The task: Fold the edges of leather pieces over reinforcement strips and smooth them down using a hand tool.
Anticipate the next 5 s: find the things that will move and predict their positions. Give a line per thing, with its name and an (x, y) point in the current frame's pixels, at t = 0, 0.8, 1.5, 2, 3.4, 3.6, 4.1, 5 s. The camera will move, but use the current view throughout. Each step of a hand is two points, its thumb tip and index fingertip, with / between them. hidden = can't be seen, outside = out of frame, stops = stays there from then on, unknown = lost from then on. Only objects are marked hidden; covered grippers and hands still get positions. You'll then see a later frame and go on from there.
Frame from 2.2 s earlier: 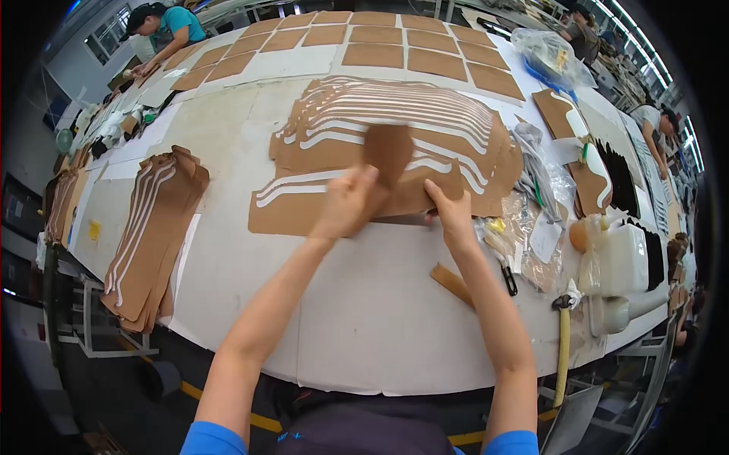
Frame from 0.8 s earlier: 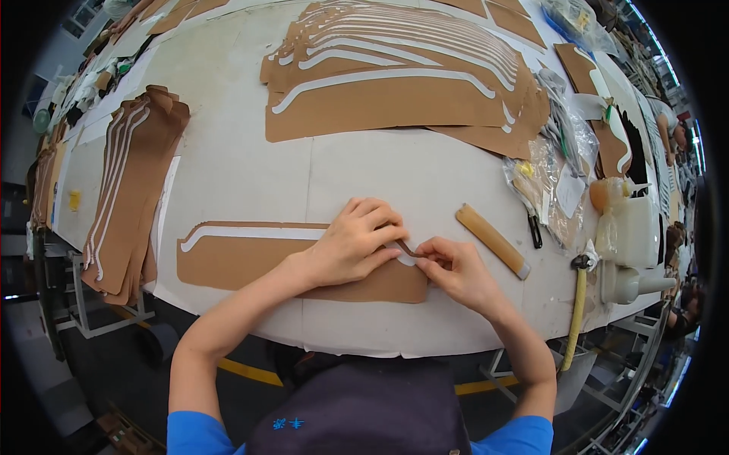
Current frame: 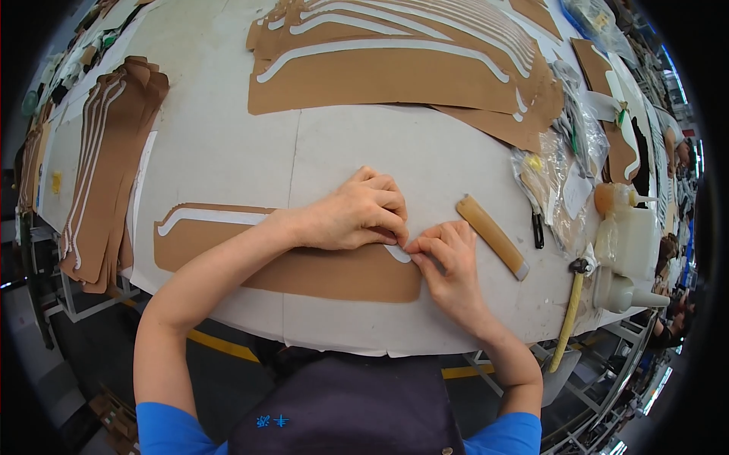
brown leather piece with white strip: (290, 259) (280, 252) (270, 250) (291, 259) (255, 269) (252, 267) (258, 263) (268, 263)
left hand: (394, 244)/(397, 245) (363, 253)/(380, 244) (351, 257)/(371, 247) (209, 245)/(188, 214) (214, 251)/(197, 230) (214, 252)/(196, 231) (212, 251)/(201, 226) (198, 238)/(195, 227)
right hand: (416, 255)/(412, 251) (418, 271)/(407, 249) (421, 273)/(406, 246) (473, 282)/(456, 268) (221, 219)/(214, 221) (224, 219)/(211, 225) (234, 212)/(217, 212) (249, 209)/(210, 196)

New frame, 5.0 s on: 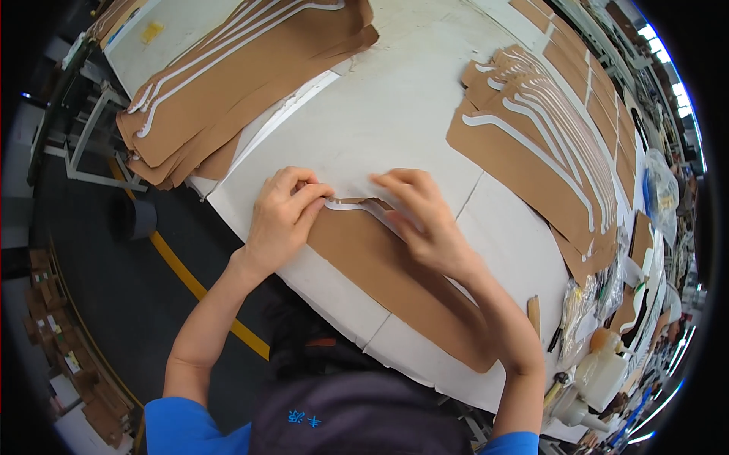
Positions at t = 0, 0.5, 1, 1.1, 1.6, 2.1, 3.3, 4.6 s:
brown leather piece with white strip: (401, 275) (393, 249) (374, 246) (370, 247) (366, 241) (365, 241) (357, 246) (356, 244)
flat bamboo folding tool: (533, 318) (529, 323) (490, 336) (487, 342) (493, 335) (495, 324) (497, 291) (477, 245)
left hand: (317, 205)/(323, 194) (392, 193)/(403, 180) (421, 320)/(438, 304) (418, 324)/(437, 308) (415, 330)/(437, 313) (411, 332)/(434, 316) (408, 334)/(424, 310) (402, 313)/(409, 284)
right hand: (398, 217)/(378, 184) (520, 329)/(535, 313) (464, 337)/(467, 313) (457, 345)/(460, 321) (462, 345)/(464, 318) (464, 338)/(463, 313) (464, 315)/(462, 304) (446, 277)/(437, 266)

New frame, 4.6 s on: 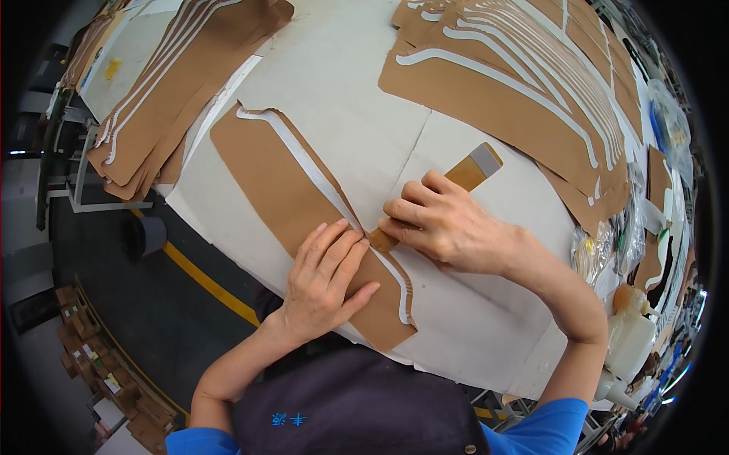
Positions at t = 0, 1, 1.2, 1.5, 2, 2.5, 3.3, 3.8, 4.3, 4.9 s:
flat bamboo folding tool: (437, 198) (501, 220) (501, 220) (501, 220) (501, 220) (501, 220) (501, 220) (501, 220) (501, 220) (489, 236)
left hand: (370, 284)/(369, 252) (358, 265)/(363, 238) (360, 264)/(366, 239) (360, 261)/(369, 239) (358, 264)/(375, 243) (358, 266)/(381, 244) (366, 281)/(385, 262) (367, 280)/(389, 264) stops
right hand: (411, 240)/(396, 228) (431, 238)/(434, 218) (374, 235)/(389, 232) (374, 224)/(391, 218) (389, 237)/(399, 237) (391, 247)/(403, 242) (402, 254)/(408, 251) (419, 260)/(431, 253) (406, 261)/(412, 259) (479, 249)/(467, 224)

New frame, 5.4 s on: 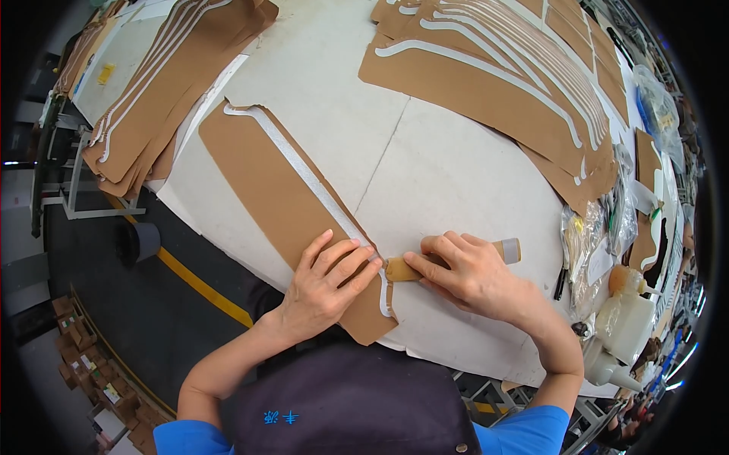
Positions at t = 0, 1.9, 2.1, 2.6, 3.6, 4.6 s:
flat bamboo folding tool: (453, 260) (452, 270) (458, 260) (453, 248) (441, 227) (434, 213)
left hand: (353, 278)/(377, 262) (354, 281)/(378, 264) (355, 279)/(377, 263) (353, 282)/(375, 265) (357, 269)/(354, 237) (350, 261)/(351, 236)
right hand: (431, 282)/(413, 257) (421, 288)/(404, 261) (430, 280)/(405, 255) (425, 279)/(398, 255) (420, 261)/(385, 238) (417, 256)/(379, 231)

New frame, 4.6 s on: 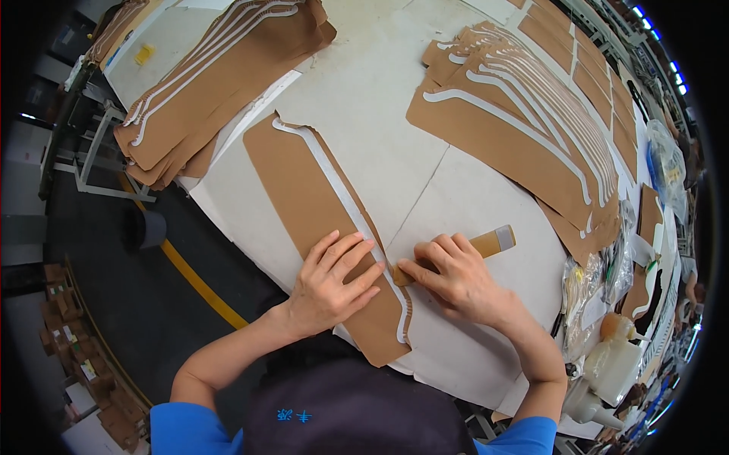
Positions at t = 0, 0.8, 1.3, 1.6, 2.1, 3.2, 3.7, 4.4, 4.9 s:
brown leather piece with white strip: (330, 231) (326, 230) (324, 225) (321, 221) (316, 218) (308, 203) (316, 244) stops
flat bamboo folding tool: (457, 255) (445, 233) (438, 218) (431, 206) (415, 181) (378, 126) (394, 171) (385, 153) (356, 136)
left hand: (371, 288)/(377, 266) (363, 278)/(367, 249) (356, 268)/(358, 236) (351, 254)/(352, 221) (341, 232)/(338, 200) (322, 189)/(309, 154) (334, 241)/(321, 202) (328, 238)/(322, 204) (324, 239)/(320, 204)
right hand: (434, 290)/(405, 265) (424, 271)/(392, 246) (418, 259)/(382, 229) (411, 244)/(375, 216) (400, 220)/(362, 193) (363, 158)/(330, 139) (374, 205)/(337, 178) (369, 192)/(337, 175) (338, 177)/(319, 172)

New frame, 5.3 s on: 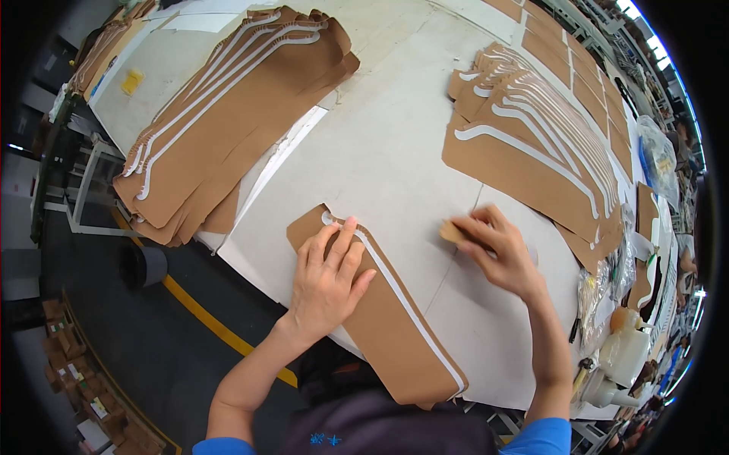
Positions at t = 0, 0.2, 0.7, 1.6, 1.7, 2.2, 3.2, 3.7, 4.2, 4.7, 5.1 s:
brown leather piece with white strip: (378, 309) (393, 334) (428, 375) (246, 113) (245, 114) (415, 200) stops
brown leather piece with white strip: (519, 169) (519, 169) (519, 169) (519, 169) (519, 169) (509, 165) (504, 163) (475, 151) (446, 200) (398, 273) (385, 286)
flat bamboo folding tool: (478, 245) (514, 306) (525, 335) (543, 335) (543, 336) (540, 343) stops
left hand: (368, 273)/(359, 245) (363, 268)/(355, 247) (370, 284)/(372, 260) (168, 148)/(165, 137) (177, 137)/(174, 125) (554, 234)/(567, 220) (560, 226)/(566, 213) (557, 189)/(553, 178) unknown
right hand: (463, 250)/(456, 223) (500, 305)/(501, 282) (514, 333)/(523, 315) (531, 332)/(545, 317) (529, 331)/(543, 315) (582, 246)/(584, 240) (587, 239)/(580, 233) (570, 189)/(564, 180) (557, 198)/(558, 190) (491, 290)/(483, 277) (493, 312)/(491, 302)

